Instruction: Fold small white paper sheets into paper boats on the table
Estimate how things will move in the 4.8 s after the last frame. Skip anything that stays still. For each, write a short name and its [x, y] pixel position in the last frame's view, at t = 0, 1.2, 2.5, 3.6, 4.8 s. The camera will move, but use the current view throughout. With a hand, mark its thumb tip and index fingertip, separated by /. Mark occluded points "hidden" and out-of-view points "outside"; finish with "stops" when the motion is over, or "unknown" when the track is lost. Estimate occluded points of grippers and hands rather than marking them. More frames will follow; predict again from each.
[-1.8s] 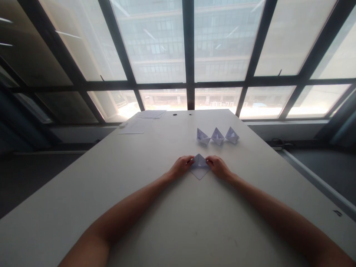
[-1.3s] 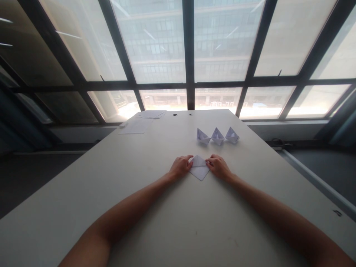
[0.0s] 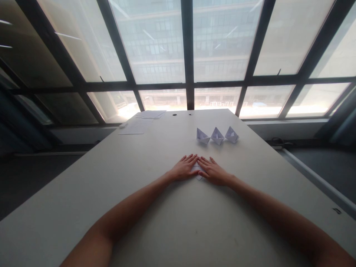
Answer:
left hand: [200, 172]/[199, 157] [195, 172]/[193, 161] [201, 176]/[201, 159] [199, 177]/[201, 162] [198, 171]/[197, 160]
right hand: [198, 173]/[196, 160] [200, 173]/[205, 162] [201, 173]/[201, 159] stops

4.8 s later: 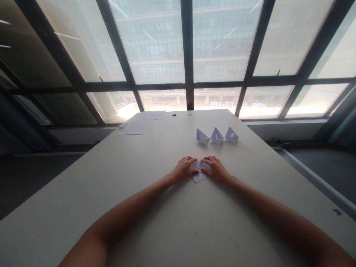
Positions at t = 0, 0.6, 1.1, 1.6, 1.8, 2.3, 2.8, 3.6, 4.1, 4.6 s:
white folded paper (paper boat): [199, 171] [199, 169] [201, 164] [202, 159] [201, 158] [199, 166] stops
left hand: [198, 172]/[197, 160] [194, 171]/[189, 168] [198, 161]/[192, 164] [197, 160]/[194, 158] [196, 159]/[189, 147] [194, 166]/[198, 167] [195, 163]/[198, 160] [203, 175]/[205, 162] [201, 177]/[199, 162] [198, 173]/[191, 159]
right hand: [203, 169]/[200, 161] [203, 169]/[201, 159] [203, 164]/[205, 152] [203, 162]/[204, 162] [208, 160]/[207, 161] [204, 168]/[204, 171] [206, 163]/[203, 164] [202, 169]/[199, 160] [201, 177]/[202, 164] [204, 179]/[208, 182]

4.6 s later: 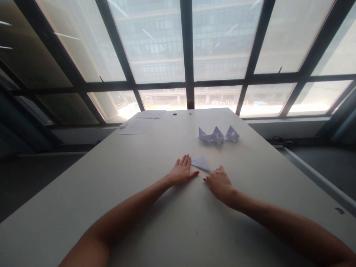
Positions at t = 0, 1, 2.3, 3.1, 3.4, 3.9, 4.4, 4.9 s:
left hand: [199, 171]/[192, 158] [193, 160]/[194, 152] [197, 163]/[201, 160] [197, 162]/[200, 164] [199, 160]/[202, 163] [197, 159]/[200, 155] [195, 160]/[199, 154] [201, 164]/[198, 151]
right hand: [205, 178]/[209, 181] [207, 163]/[205, 157] [206, 163]/[204, 154] [204, 162]/[202, 165] [203, 162]/[199, 166] [203, 159]/[197, 156] [206, 160]/[200, 157] [200, 163]/[199, 155]

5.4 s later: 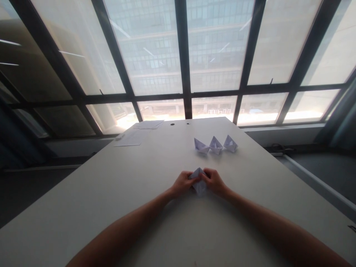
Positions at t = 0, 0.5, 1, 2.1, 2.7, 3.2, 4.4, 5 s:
white folded paper (paper boat): [199, 182] [198, 183] [198, 184] [197, 169] [195, 168] [194, 173] stops
left hand: [202, 177]/[199, 183] [200, 173]/[201, 177] [199, 173]/[198, 180] [184, 162]/[184, 165] [190, 166]/[188, 162] [198, 175]/[196, 168] [194, 168]/[196, 170] [181, 158]/[181, 158]
right hand: [199, 175]/[204, 180] [200, 173]/[206, 181] [201, 173]/[208, 182] [211, 164]/[213, 172] [208, 167]/[209, 170] [198, 180]/[204, 185] [195, 186]/[197, 188] [198, 188]/[199, 191]

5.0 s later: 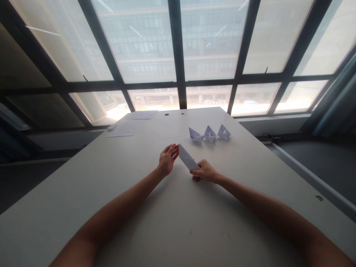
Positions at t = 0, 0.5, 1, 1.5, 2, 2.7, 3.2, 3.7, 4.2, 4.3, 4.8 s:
white folded paper (paper boat): [189, 159] [189, 156] [186, 165] [193, 164] [192, 162] [193, 161] [190, 161] [191, 162] [213, 140] [226, 133] [238, 130]
left hand: [176, 146]/[176, 146] [193, 158]/[193, 156] [191, 158]/[192, 159] [193, 163]/[195, 162] [192, 165]/[194, 163] [191, 166]/[193, 164] [187, 165]/[189, 163] [189, 165]/[190, 162] [186, 153]/[187, 153] stops
right hand: [192, 172]/[193, 175] [188, 170]/[189, 159] [192, 162]/[190, 158] [198, 164]/[194, 163] [198, 162]/[200, 162] [197, 160]/[198, 157] [201, 155]/[199, 154] [193, 161]/[196, 165] [217, 141]/[219, 144] [229, 132]/[231, 134] [241, 128]/[241, 129]

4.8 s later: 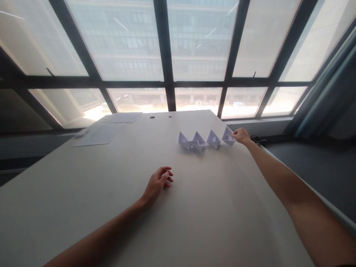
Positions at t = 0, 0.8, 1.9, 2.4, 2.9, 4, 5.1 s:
left hand: [170, 171]/[171, 170] [170, 172]/[173, 167] [176, 186]/[177, 172] [178, 185]/[184, 177] unknown
right hand: [232, 135]/[232, 136] [241, 127]/[235, 129] [182, 184]/[179, 172] [183, 178]/[181, 173] [180, 193]/[179, 197] [180, 197]/[180, 200] [189, 168]/[191, 170]

